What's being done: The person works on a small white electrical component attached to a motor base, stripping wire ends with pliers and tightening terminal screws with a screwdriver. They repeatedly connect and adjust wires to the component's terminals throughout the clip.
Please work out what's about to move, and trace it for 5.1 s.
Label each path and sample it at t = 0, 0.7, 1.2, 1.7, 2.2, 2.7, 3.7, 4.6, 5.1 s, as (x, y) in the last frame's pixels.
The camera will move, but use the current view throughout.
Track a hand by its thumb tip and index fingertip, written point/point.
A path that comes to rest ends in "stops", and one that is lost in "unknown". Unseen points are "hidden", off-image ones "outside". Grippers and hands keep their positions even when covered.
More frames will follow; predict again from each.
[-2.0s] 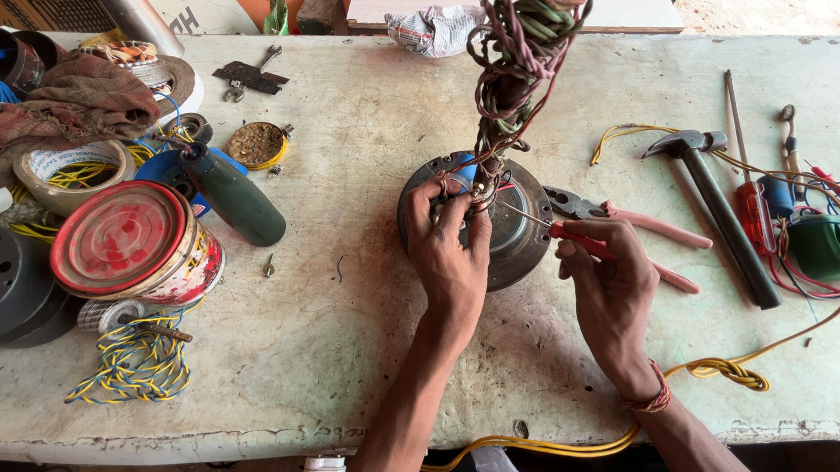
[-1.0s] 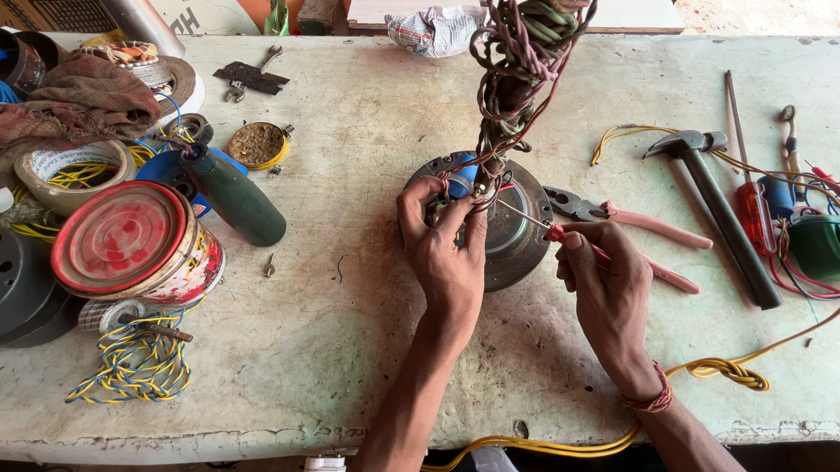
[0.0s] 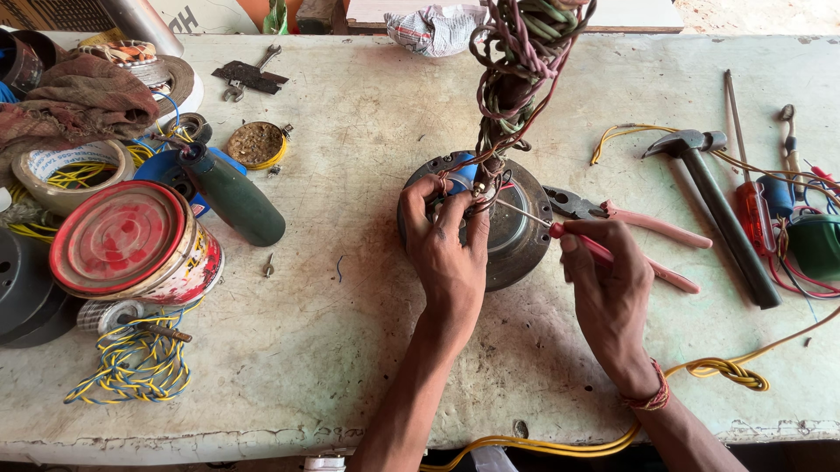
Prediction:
small red-handled screwdriver: (556, 229) (556, 232) (557, 230) (554, 232) (555, 232) (555, 230) (554, 231) (550, 233) (593, 221)
right hand: (568, 237)/(566, 230) (580, 226)/(565, 222) (575, 243)/(579, 229) (576, 228)/(563, 233) (572, 237)/(568, 219) (569, 240)/(569, 229) (564, 243)/(568, 231) (562, 229)/(547, 242) (596, 234)/(615, 224)

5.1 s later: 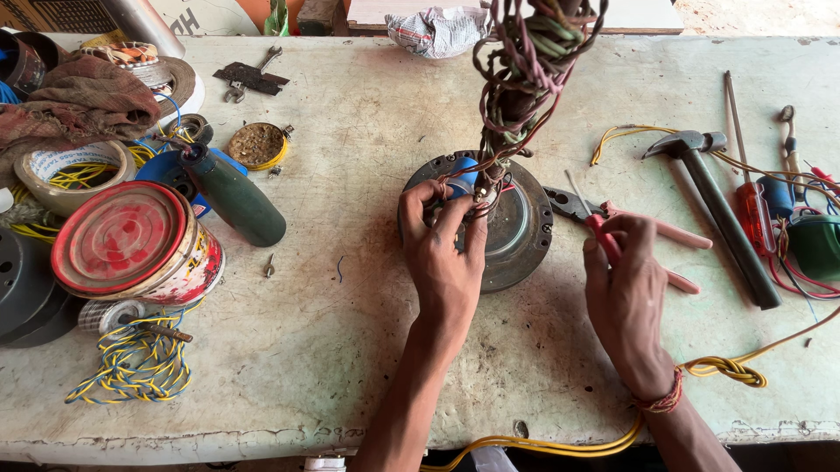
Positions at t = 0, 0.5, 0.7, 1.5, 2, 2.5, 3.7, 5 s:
small red-handled screwdriver: (593, 222) (572, 230) (573, 227) (562, 231) stops
pink-handled pliers: (598, 211) (598, 211) (598, 211) (598, 211) (598, 211) (598, 211) (564, 237) (581, 237)
small white terminal block: hidden hidden hidden (453, 226) (462, 222) (472, 217) stops
left hand: (484, 215)/(473, 202) (465, 233)/(466, 209) (486, 232)/(470, 215) (512, 237)/(503, 238) (511, 236)/(517, 223) (517, 240)/(511, 224) (519, 225)/(515, 219) (515, 229)/(518, 226)
right hand: (596, 234)/(616, 224) (566, 262)/(571, 239) (563, 259)/(566, 237) (514, 261)/(515, 249) (535, 251)/(525, 247) (596, 254)/(634, 205) (562, 279)/(565, 232) (562, 281)/(555, 276)

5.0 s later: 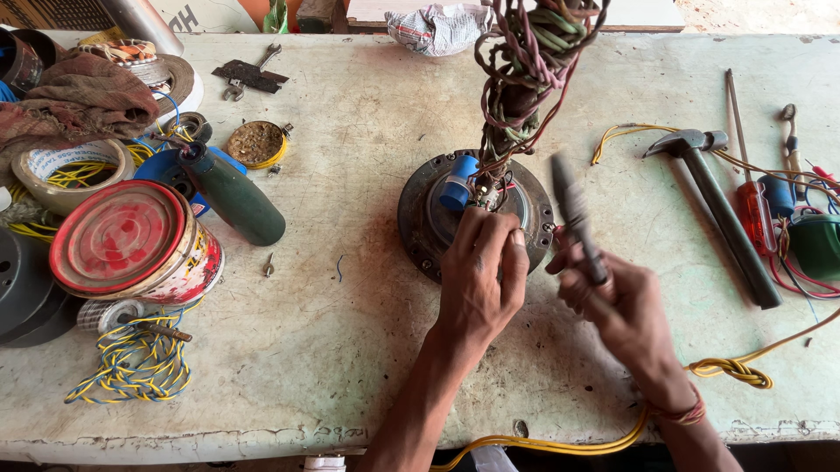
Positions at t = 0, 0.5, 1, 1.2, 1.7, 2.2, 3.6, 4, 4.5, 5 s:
pink-handled pliers: (581, 236) (613, 222) (606, 225) stops
left hand: (515, 228)/(519, 225) (518, 227)/(520, 225) (528, 234)/(529, 226) (526, 234)/(527, 227) (532, 240)/(527, 236) (535, 240)/(529, 231) (531, 241)/(528, 228) (533, 241)/(529, 232) (534, 245)/(528, 236) (529, 249)/(526, 239)
right hand: (563, 280)/(555, 275) (593, 259)/(613, 238) (559, 254)/(546, 235) (538, 242)/(531, 233) (548, 248)/(551, 240) (547, 242)/(551, 230) (541, 248)/(537, 248) (546, 246)/(542, 250) (544, 254)/(548, 242) (549, 250)/(549, 241)

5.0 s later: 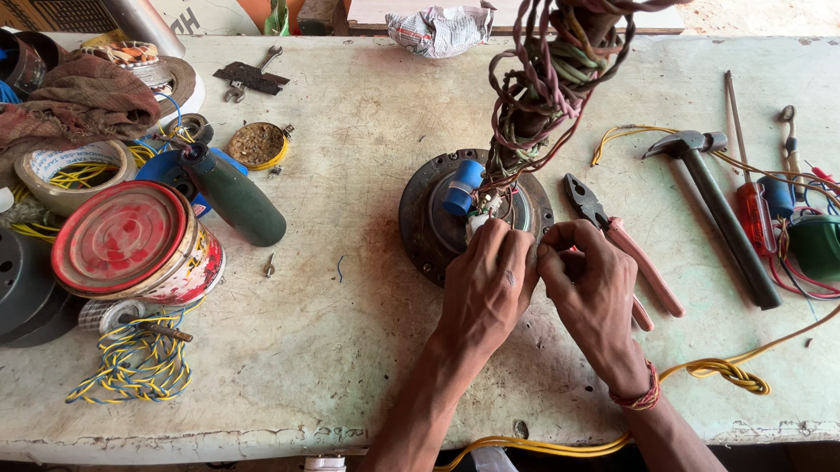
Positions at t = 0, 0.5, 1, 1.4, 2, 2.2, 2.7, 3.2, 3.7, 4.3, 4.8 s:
pink-handled pliers: (606, 227) (606, 227) (606, 227) (606, 227) (606, 227) (606, 227) (606, 227) (606, 227) (606, 227) (617, 221) (559, 263)
left hand: (529, 250)/(526, 240) (536, 246)/(531, 236) (535, 242)/(527, 230) (534, 242)/(532, 228) (540, 242)/(536, 224) (542, 244)/(538, 227) (536, 242)/(533, 225) (541, 245)/(539, 227) (526, 236)/(526, 220) (525, 229)/(520, 219) (521, 222)/(515, 217)
right hand: (549, 251)/(549, 242) (547, 246)/(546, 231) (546, 241)/(542, 234) (547, 233)/(547, 251) (549, 239)/(547, 238) (549, 232)/(556, 249) (548, 245)/(548, 234) (560, 230)/(550, 261) (583, 262)/(620, 241) (630, 248)/(626, 259) (573, 306)/(543, 281)

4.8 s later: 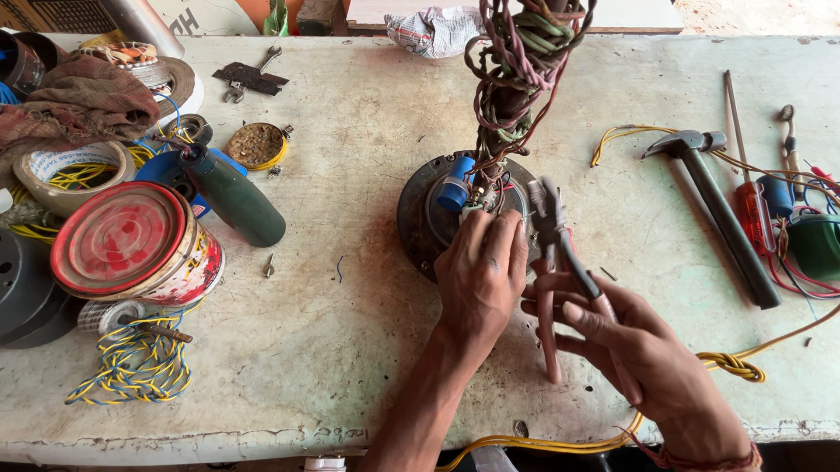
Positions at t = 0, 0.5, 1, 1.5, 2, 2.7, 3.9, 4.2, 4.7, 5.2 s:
pink-handled pliers: (559, 262) (553, 263) (555, 263) (550, 265) (549, 268) (621, 234) (596, 227) stops
small white terminal block: (467, 211) (467, 211) (467, 211) (467, 211) (467, 211) (467, 211) hidden hidden (478, 224) (428, 212)
left hand: (521, 222)/(515, 217) (521, 226)/(517, 213) (527, 229)/(519, 217) (525, 228)/(517, 220) (521, 232)/(512, 234) (520, 230)/(517, 218) (505, 235)/(506, 216) (514, 236)/(488, 221) (503, 241)/(464, 201) (455, 223)/(457, 209)
right hand: (573, 305)/(543, 281) (562, 308)/(541, 284) (559, 303)/(537, 292) (564, 309)/(534, 300) (533, 313)/(553, 323) (594, 272)/(612, 261) (530, 227)/(525, 229) (514, 230)/(511, 238) (521, 226)/(517, 224) (509, 228)/(513, 222)

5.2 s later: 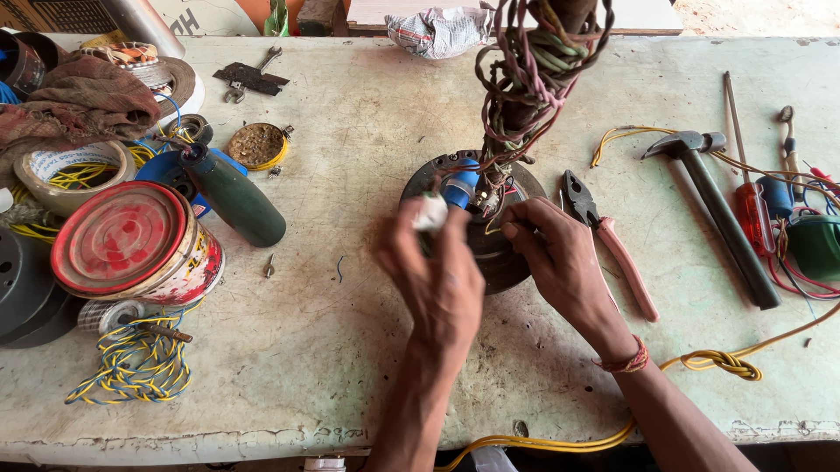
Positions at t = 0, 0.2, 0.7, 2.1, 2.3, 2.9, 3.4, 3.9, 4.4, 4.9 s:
small white terminal block: (428, 212) (435, 217) (450, 227) (461, 227) (460, 225) (455, 233) (463, 226) (466, 224) (460, 223) (458, 230)
left hand: (455, 223)/(457, 209) (500, 241)/(503, 227) (470, 233)/(472, 210) (484, 223)/(478, 228) (485, 221)/(479, 224) (489, 228)/(480, 223) (493, 236)/(490, 214) (479, 237)/(490, 213) (496, 231)/(494, 218) (503, 229)/(498, 220)
right hand: (509, 229)/(513, 222) (509, 220)/(509, 206) (497, 216)/(499, 206) (501, 218)/(506, 210) (502, 218)/(507, 211) (504, 226)/(508, 207) (508, 233)/(515, 217) (506, 228)/(504, 246) (510, 231)/(503, 242) (520, 234)/(508, 240)

